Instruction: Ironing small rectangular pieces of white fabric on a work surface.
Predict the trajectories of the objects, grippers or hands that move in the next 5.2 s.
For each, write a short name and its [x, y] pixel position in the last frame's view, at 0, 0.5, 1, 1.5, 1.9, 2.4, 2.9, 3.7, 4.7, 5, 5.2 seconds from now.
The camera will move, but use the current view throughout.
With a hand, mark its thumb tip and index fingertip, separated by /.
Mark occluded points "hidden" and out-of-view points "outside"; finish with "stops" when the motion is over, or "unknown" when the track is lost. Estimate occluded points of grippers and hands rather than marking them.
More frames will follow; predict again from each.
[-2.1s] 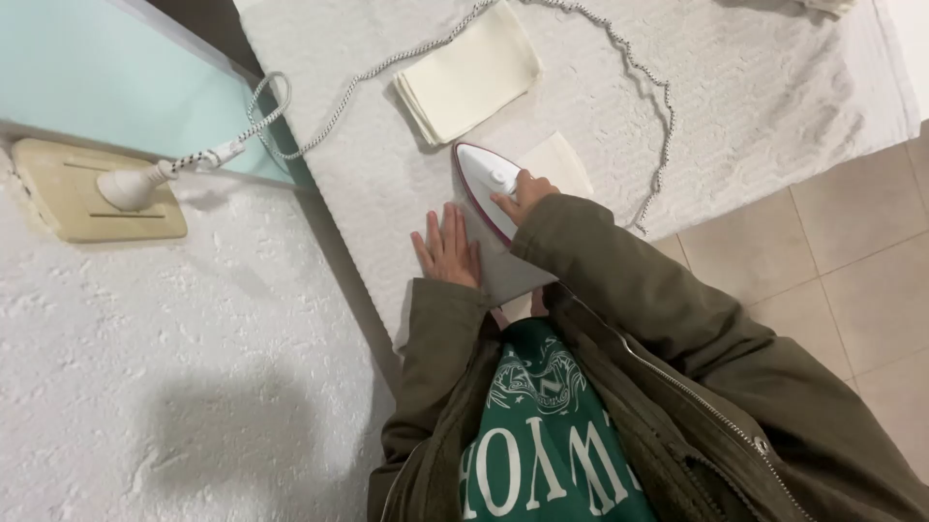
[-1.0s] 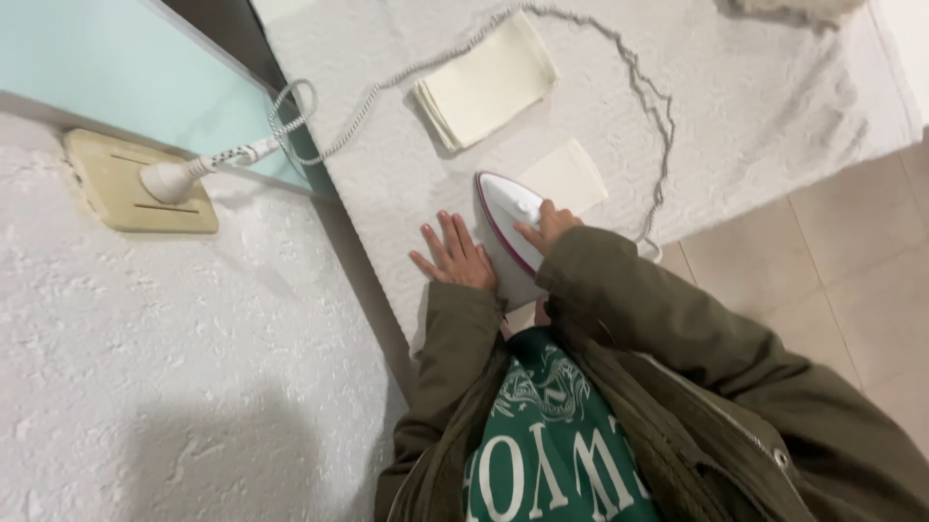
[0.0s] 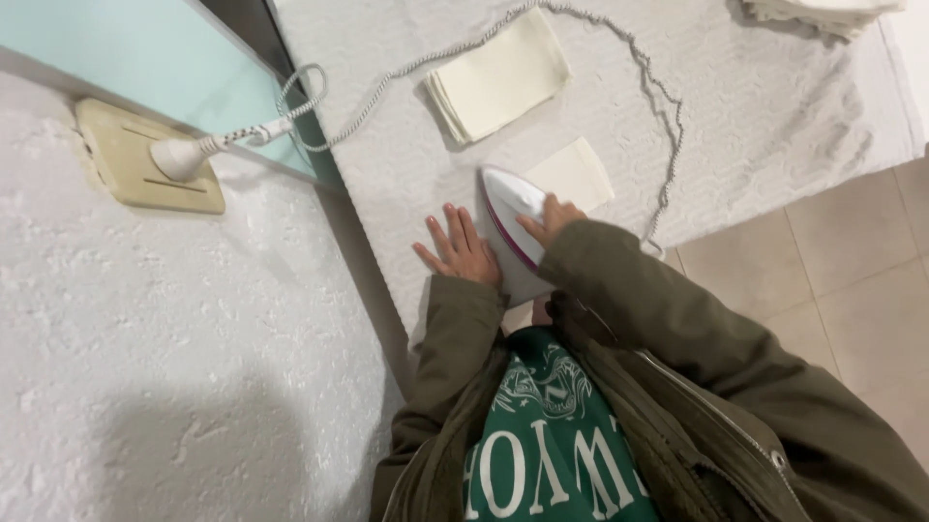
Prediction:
white and purple iron: [520, 213] [523, 219] [518, 194] [536, 191] [552, 183] [566, 174] [585, 176] [650, 137] stops
small white fabric rectangle: [553, 186] [550, 185] [556, 176] [524, 203] [524, 209] [522, 208] [522, 209] [536, 211] [478, 97] [479, 76] [479, 76]
left hand: [485, 242]/[458, 210] [482, 241]/[456, 210] [480, 242]/[455, 210] [503, 233]/[485, 196] [502, 235]/[484, 200] [501, 234]/[483, 198] [500, 234]/[482, 198] [501, 220]/[493, 215] [413, 97]/[406, 90] [425, 74]/[414, 65] [441, 66]/[432, 56]
right hand: [518, 220]/[549, 211] [522, 224]/[552, 220] [518, 198]/[548, 197] [534, 194]/[566, 191] [551, 186]/[578, 187] [563, 173]/[596, 174] [582, 171]/[610, 177] [576, 152]/[570, 122] [609, 27]/[605, 17] [725, 2]/outside outside

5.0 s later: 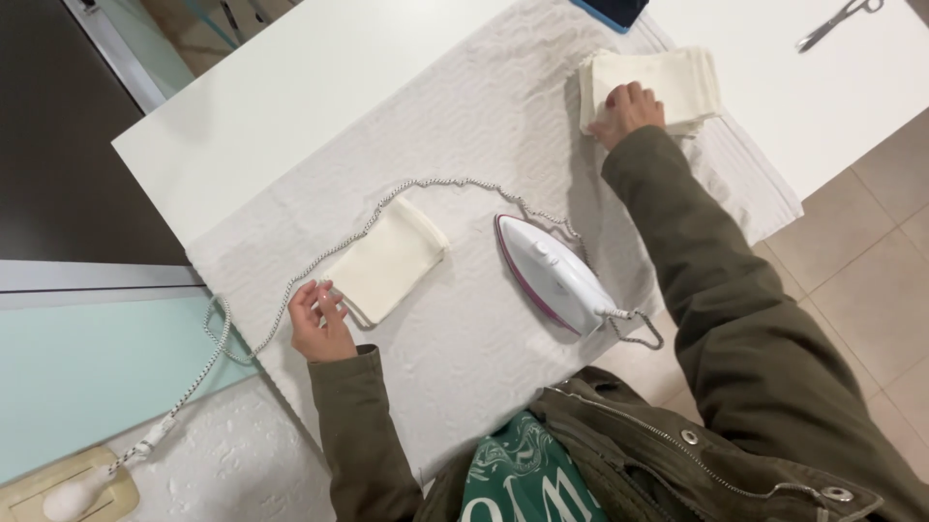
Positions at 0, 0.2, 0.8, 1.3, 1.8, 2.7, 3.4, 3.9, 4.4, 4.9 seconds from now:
white and purple iron: [553, 274] [553, 274] [553, 274] [553, 274] [553, 274] [553, 274] [553, 274] [548, 296] [496, 340] [464, 349]
small white fabric rectangle: [655, 84] [658, 86] [511, 324] [476, 430] [462, 465] [457, 383] [462, 377] [469, 366] [459, 381] [457, 376]
left hand: [323, 294]/[313, 285] [333, 293]/[323, 281] [527, 364]/[490, 321] [483, 456]/[472, 443] [471, 478]/[456, 457] [415, 398]/[393, 388] [437, 406]/[422, 380] [455, 393]/[431, 365] [438, 407]/[407, 384] [433, 407]/[400, 385]
right hand: [591, 129]/[610, 104] [607, 118]/[615, 103] [556, 302]/[555, 281] [514, 392]/[512, 390] [471, 431]/[478, 422] [482, 353]/[468, 325] [479, 367]/[467, 329] [543, 294]/[567, 287] [494, 343]/[519, 326] [469, 358]/[493, 342]

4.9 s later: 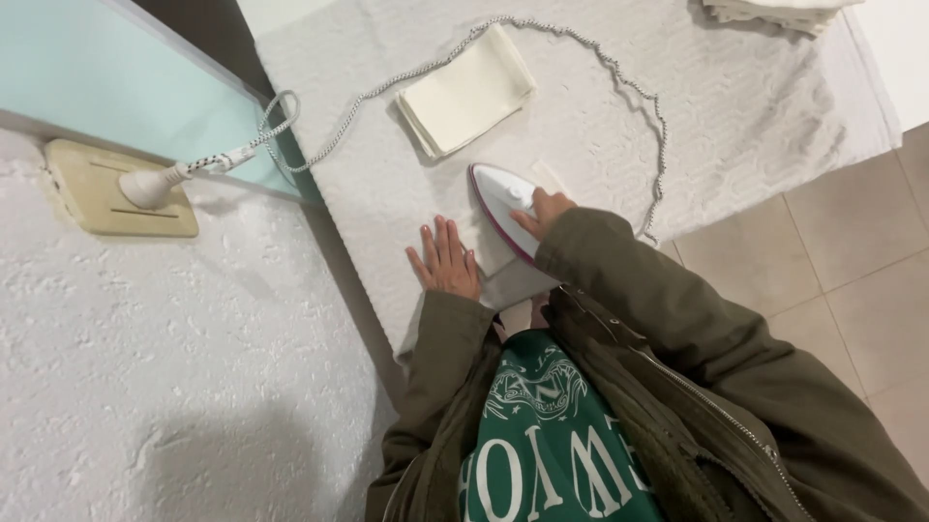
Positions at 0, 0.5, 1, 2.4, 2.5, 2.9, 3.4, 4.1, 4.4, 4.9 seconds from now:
white and purple iron: [511, 209] [485, 233] [487, 246] [481, 238] [487, 243] [478, 236] [486, 248] [476, 239] [472, 235] [488, 233]
small white fabric rectangle: [502, 226] [527, 213] [527, 213] [531, 206] [531, 206] [531, 205] [532, 211] [531, 204] [530, 203] [527, 212]
left hand: [471, 254]/[447, 222] [456, 256]/[434, 228] [455, 257]/[436, 225] [453, 255]/[423, 231] stops
right hand: [514, 217]/[539, 212] [487, 239]/[515, 231] [493, 248]/[518, 235] [491, 247]/[519, 235] [492, 249]/[520, 236] [488, 239]/[518, 229] [498, 245]/[527, 234] [489, 233]/[520, 224] [488, 230]/[519, 222] [501, 224]/[532, 217]

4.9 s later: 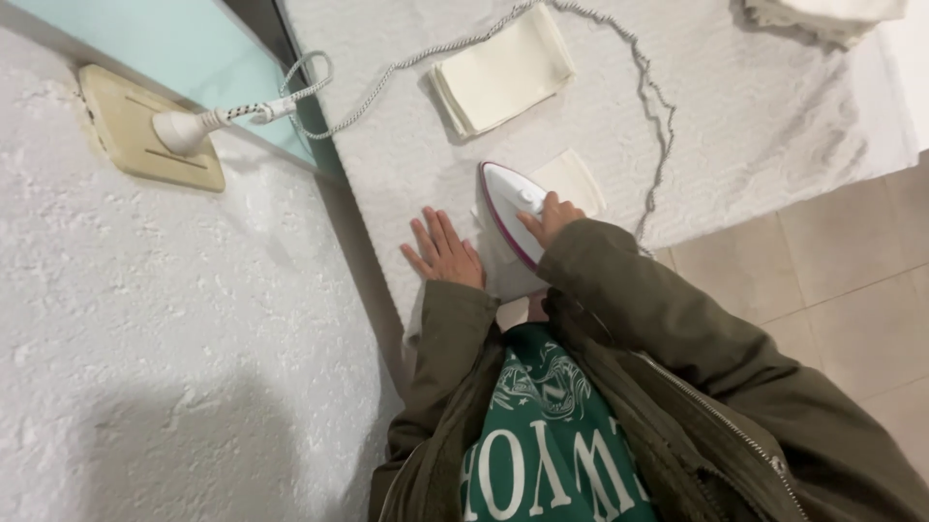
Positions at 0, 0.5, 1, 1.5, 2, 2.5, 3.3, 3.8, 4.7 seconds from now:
white and purple iron: [518, 212] [527, 202] [530, 193] [544, 191] [551, 200] [556, 195] [566, 189] [568, 178] [585, 183]
small white fabric rectangle: [544, 202] [541, 206] [530, 210] [529, 209] [534, 217] stops
left hand: [467, 237]/[440, 207] [494, 235]/[478, 201] [494, 239]/[478, 202] [497, 239]/[478, 203] [521, 228]/[504, 193] stops
right hand: [516, 212]/[546, 209] [526, 206]/[555, 204] [534, 197]/[565, 195] [543, 192]/[574, 191] [550, 198]/[578, 199] [554, 194]/[584, 195] [565, 188]/[594, 190] [567, 183]/[598, 188] [588, 180]/[618, 185]

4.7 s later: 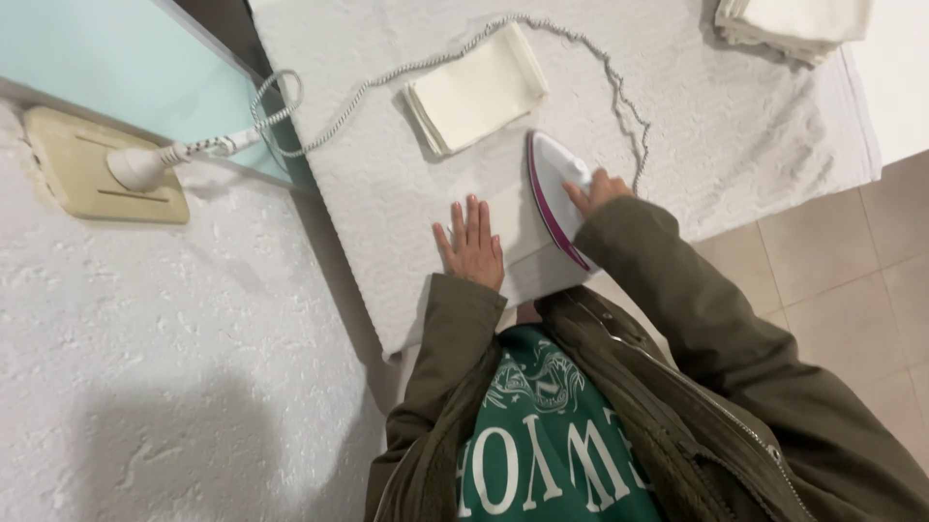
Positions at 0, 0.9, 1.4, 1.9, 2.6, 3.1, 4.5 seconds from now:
white and purple iron: [563, 190] [592, 160] [488, 202] [491, 230] [478, 212] [495, 220] [521, 203]
small white fabric rectangle: [515, 223] [520, 213] [514, 208] [526, 206] [526, 195] [529, 208] [510, 216]
left hand: [494, 236]/[480, 201] [489, 240]/[474, 205] [449, 254]/[424, 225] [452, 257]/[425, 231] [454, 259]/[425, 231] [459, 261]/[436, 230] [487, 247]/[466, 213]
right hand: [566, 187]/[595, 191] [590, 158]/[620, 164] [491, 204]/[517, 199] [488, 233]/[515, 222] [479, 224]/[508, 219] [495, 219]/[522, 212] [519, 200]/[548, 199]

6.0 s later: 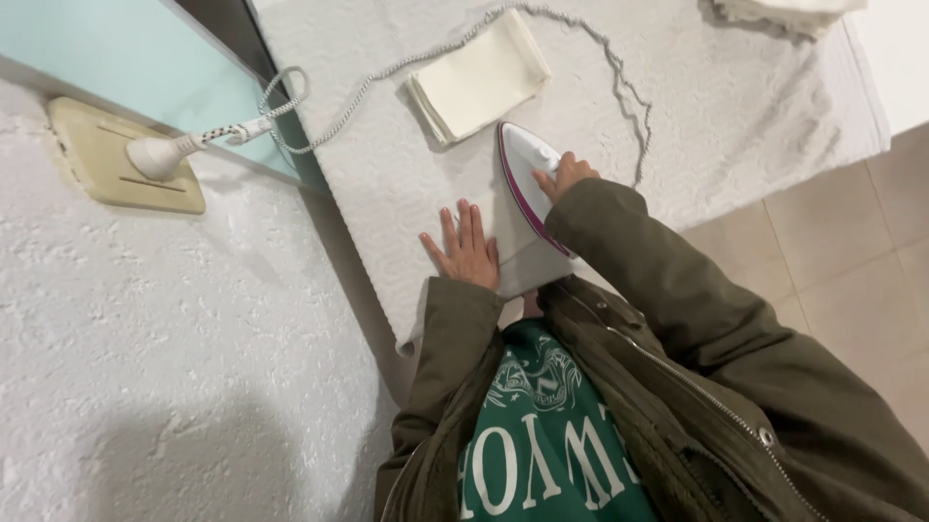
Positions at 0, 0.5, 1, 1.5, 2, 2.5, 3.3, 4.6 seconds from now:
white and purple iron: [536, 177] [544, 179] [551, 183] [554, 177] [560, 178] [558, 163] [623, 174] [554, 194]
left hand: [494, 244]/[473, 211] [492, 245]/[472, 210] [489, 242]/[468, 208] [489, 242]/[469, 209] [488, 242]/[468, 209] [488, 243]/[467, 210] [485, 247]/[462, 213] [467, 235]/[448, 215]
right hand: [538, 181]/[569, 180] [541, 177]/[571, 175] [550, 176]/[576, 177] [556, 172]/[581, 172] [562, 171]/[590, 173] [563, 167]/[592, 170] [623, 175]/[647, 180] [557, 192]/[583, 189]

